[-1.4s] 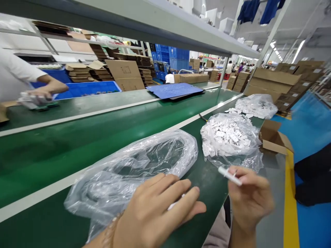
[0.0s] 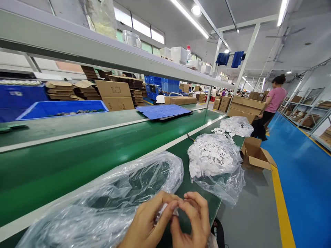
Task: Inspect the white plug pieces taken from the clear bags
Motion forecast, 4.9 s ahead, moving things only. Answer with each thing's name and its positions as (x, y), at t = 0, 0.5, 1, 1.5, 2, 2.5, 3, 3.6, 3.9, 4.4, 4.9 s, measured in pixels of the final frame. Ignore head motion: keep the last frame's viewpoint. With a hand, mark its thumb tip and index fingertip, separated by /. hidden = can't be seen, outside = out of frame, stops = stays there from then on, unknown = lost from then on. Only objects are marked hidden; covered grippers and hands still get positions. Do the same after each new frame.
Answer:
handful of white plug pieces: (160, 214) hidden hidden hidden hidden (167, 216) hidden hidden hidden hidden hidden
white two-pin plug piece: (175, 210) (189, 226) (189, 238) (188, 239) (188, 240) hidden hidden hidden hidden hidden hidden
white two-pin plug piece: hidden hidden hidden hidden hidden hidden (172, 220) (187, 224) (185, 233) (189, 227) (189, 239)
left hand: (176, 204)/(177, 214) (175, 232)/(175, 228) (169, 242)/(182, 237) (172, 234)/(180, 232) (177, 231)/(182, 232) (175, 210)/(167, 228) (177, 215)/(176, 223) (173, 232)/(179, 236) (173, 246)/(179, 240) (172, 236)/(181, 229) (175, 245)/outside
right hand: (178, 212)/(177, 205) (192, 221)/(192, 223) (187, 230)/(188, 228) (188, 233)/(194, 239) unknown

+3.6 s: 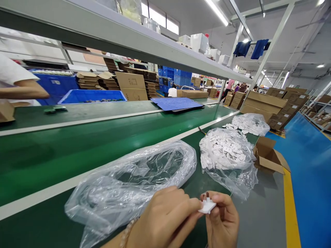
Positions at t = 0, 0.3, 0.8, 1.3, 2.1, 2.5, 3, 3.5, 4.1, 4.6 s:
handful of white plug pieces: hidden hidden hidden hidden hidden hidden (172, 199) (175, 192) (176, 208) (175, 207)
white two-pin plug piece: (207, 206) (206, 213) (208, 209) (209, 220) (211, 221) (219, 207) hidden hidden hidden hidden
white two-pin plug piece: hidden hidden hidden hidden hidden hidden hidden hidden (183, 200) (208, 211)
left hand: (197, 210)/(200, 215) (197, 221)/(202, 218) (193, 214)/(202, 209) (197, 221)/(201, 232) (194, 217)/(201, 217) (199, 209)/(200, 204) (180, 189)/(182, 175) (190, 166)/(186, 171) (193, 176)/(195, 182) (206, 233)/(200, 205)
right hand: (212, 211)/(213, 204) (205, 211)/(214, 210) (210, 209)/(217, 210) (203, 214)/(214, 211) (219, 223)/(223, 223) (226, 208)/(233, 206) (226, 146)/(228, 143) (224, 152)/(223, 146) (185, 206)/(185, 201) (206, 206)/(212, 203)

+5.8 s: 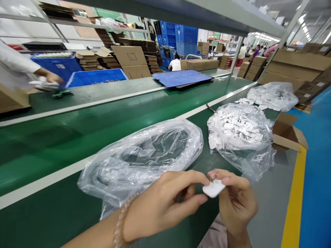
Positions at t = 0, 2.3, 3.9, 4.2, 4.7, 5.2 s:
white two-pin plug piece: hidden (244, 148) (212, 212) (209, 208) (204, 208) (265, 123)
left hand: (204, 196)/(210, 192) (194, 162)/(197, 163) unknown
right hand: (221, 183)/(223, 184) (237, 137)/(240, 147) (199, 206)/(209, 201) (199, 200)/(208, 199) (208, 199)/(206, 211) (266, 138)/(276, 126)

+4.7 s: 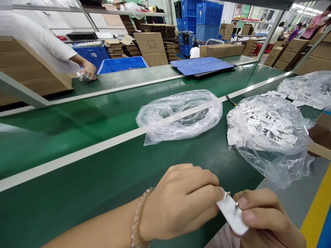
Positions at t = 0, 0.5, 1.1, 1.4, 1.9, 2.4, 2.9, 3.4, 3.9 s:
white two-pin plug piece: (232, 214) (319, 123) hidden hidden hidden hidden hidden hidden hidden
white two-pin plug piece: hidden (187, 158) (223, 187) (240, 208) (256, 240) (252, 234) (244, 231) hidden hidden
left hand: (219, 193)/(221, 199) (189, 163)/(208, 140) (220, 188)/(225, 183) (218, 210)/(236, 222) outside (235, 237)/outside (231, 214)/(231, 211) (194, 144)/(195, 130) (209, 156)/(218, 144)
right hand: (238, 205)/(234, 217) (318, 143)/outside (228, 188)/(228, 189) (236, 195)/(235, 198) (237, 213)/(245, 218) (234, 215)/(245, 220) (262, 241)/(258, 247) (308, 148)/(305, 146) (287, 110)/(288, 106)

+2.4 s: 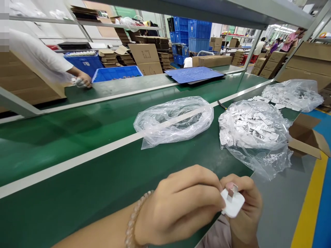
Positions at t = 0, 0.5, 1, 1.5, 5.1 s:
clear bag of white plug pieces: (293, 96) (293, 96) (293, 96) (293, 96) (186, 160)
left hand: (219, 204)/(226, 209) (217, 191)/(217, 188) (189, 144)/(189, 132) (203, 155)/(211, 144) (182, 219)/(183, 203)
right hand: (222, 195)/(229, 195) (240, 206)/(238, 213) (285, 142)/(284, 141) (268, 112)/(269, 108) (171, 74)/(160, 63)

